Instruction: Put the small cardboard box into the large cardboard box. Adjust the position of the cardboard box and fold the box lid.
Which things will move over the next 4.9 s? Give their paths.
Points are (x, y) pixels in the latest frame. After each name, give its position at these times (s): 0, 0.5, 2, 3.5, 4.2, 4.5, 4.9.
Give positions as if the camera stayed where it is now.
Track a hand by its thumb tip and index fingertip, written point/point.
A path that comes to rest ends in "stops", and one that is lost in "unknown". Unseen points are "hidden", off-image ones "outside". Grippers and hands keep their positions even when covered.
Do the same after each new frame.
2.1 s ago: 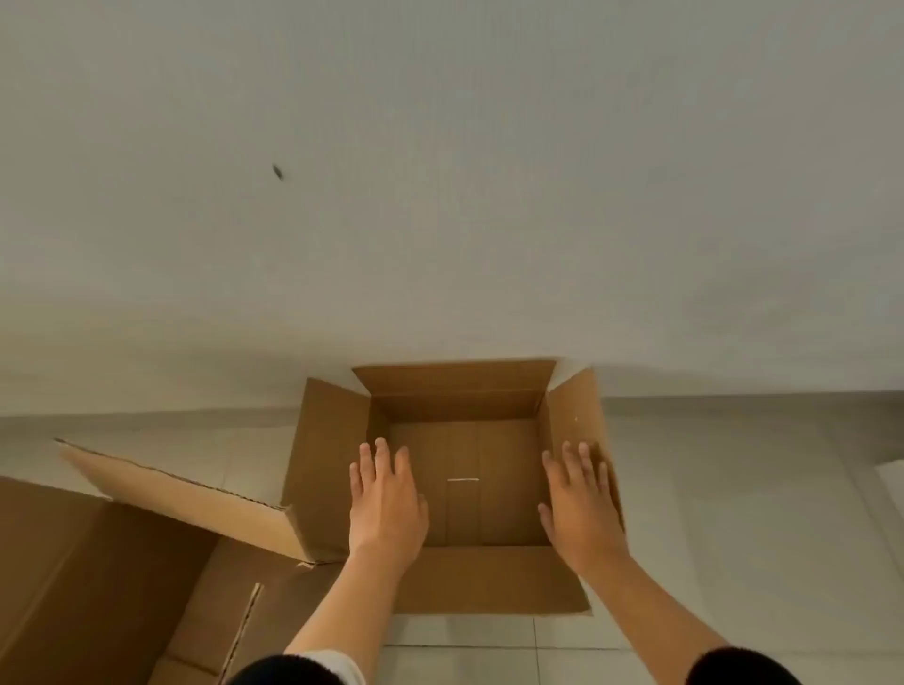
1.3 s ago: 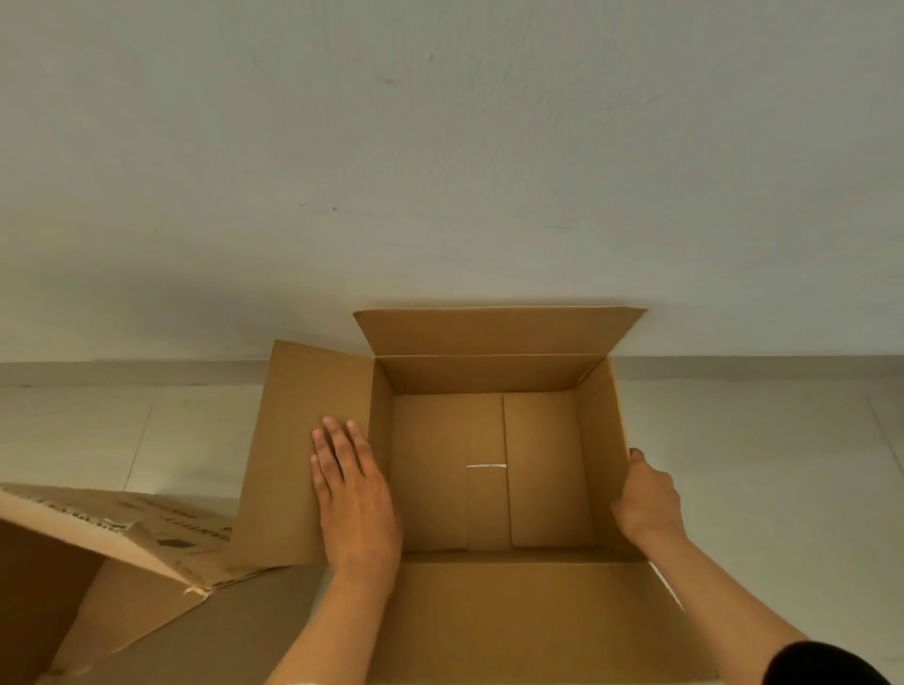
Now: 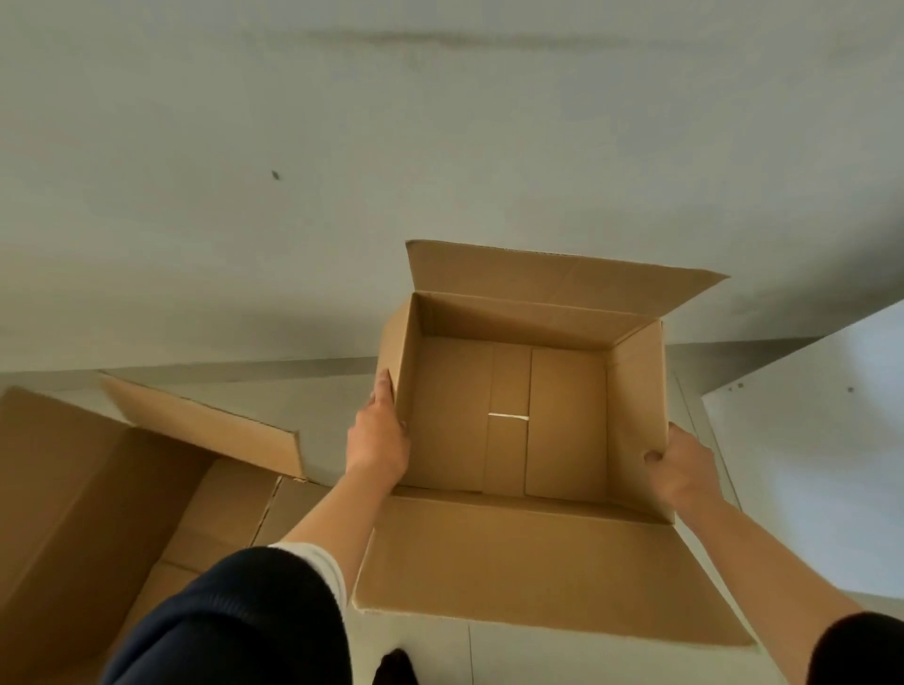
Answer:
small cardboard box: (523, 412) (367, 469) outside (28, 643) (109, 605) (212, 601) (382, 617)
large cardboard box: (155, 523) (155, 523) (155, 523) (155, 523) (284, 549) (353, 547) (450, 549)
left hand: (392, 421)/(377, 363) (154, 529)/(90, 438) outside outside outside outside outside/(149, 656)
right hand: (650, 452)/(652, 436) (587, 467)/(599, 431) (137, 457)/(138, 430) (201, 600)/(203, 515) (267, 644)/(308, 631) (384, 620)/(419, 611) (568, 633)/(577, 638)

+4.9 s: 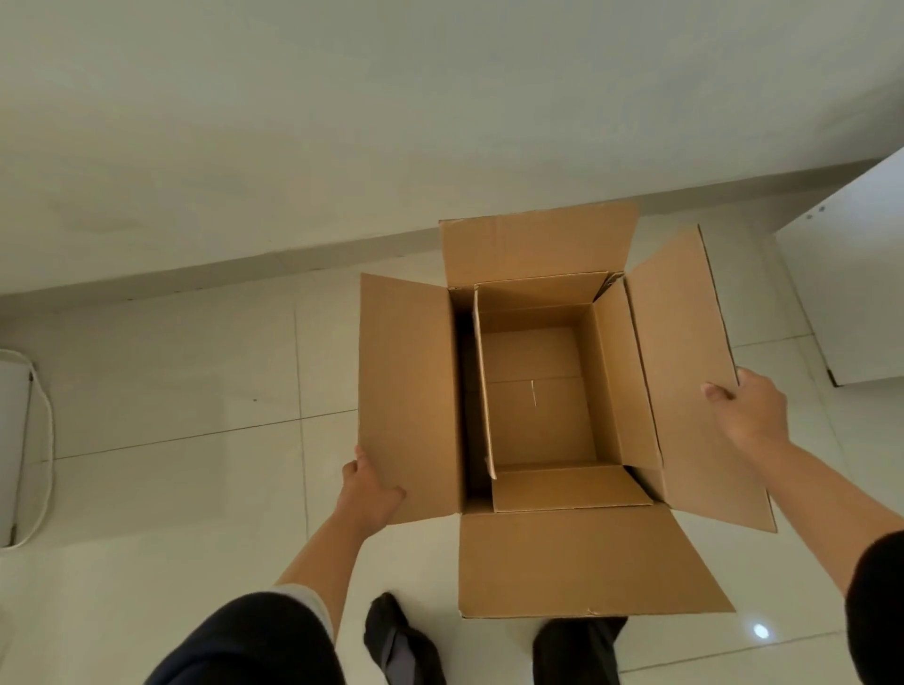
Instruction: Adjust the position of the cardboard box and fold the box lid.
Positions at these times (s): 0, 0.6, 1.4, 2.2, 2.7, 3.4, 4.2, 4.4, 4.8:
small cardboard box: (545, 390) (691, 380) (759, 334) outside outside outside outside stops
large cardboard box: (537, 398) (713, 386) (813, 337) outside outside outside outside outside outside
left hand: (399, 488)/(359, 440) (552, 472)/(510, 447) (651, 388)/(635, 385) (818, 247)/(791, 248) (853, 247)/(811, 209) (893, 350)/(899, 298) (886, 236)/(854, 227) outside/(871, 233) outside/(861, 222)
right hand: (708, 383)/(713, 390) (847, 376)/(846, 387) outside/(902, 311) outside outside outside outside outside outside

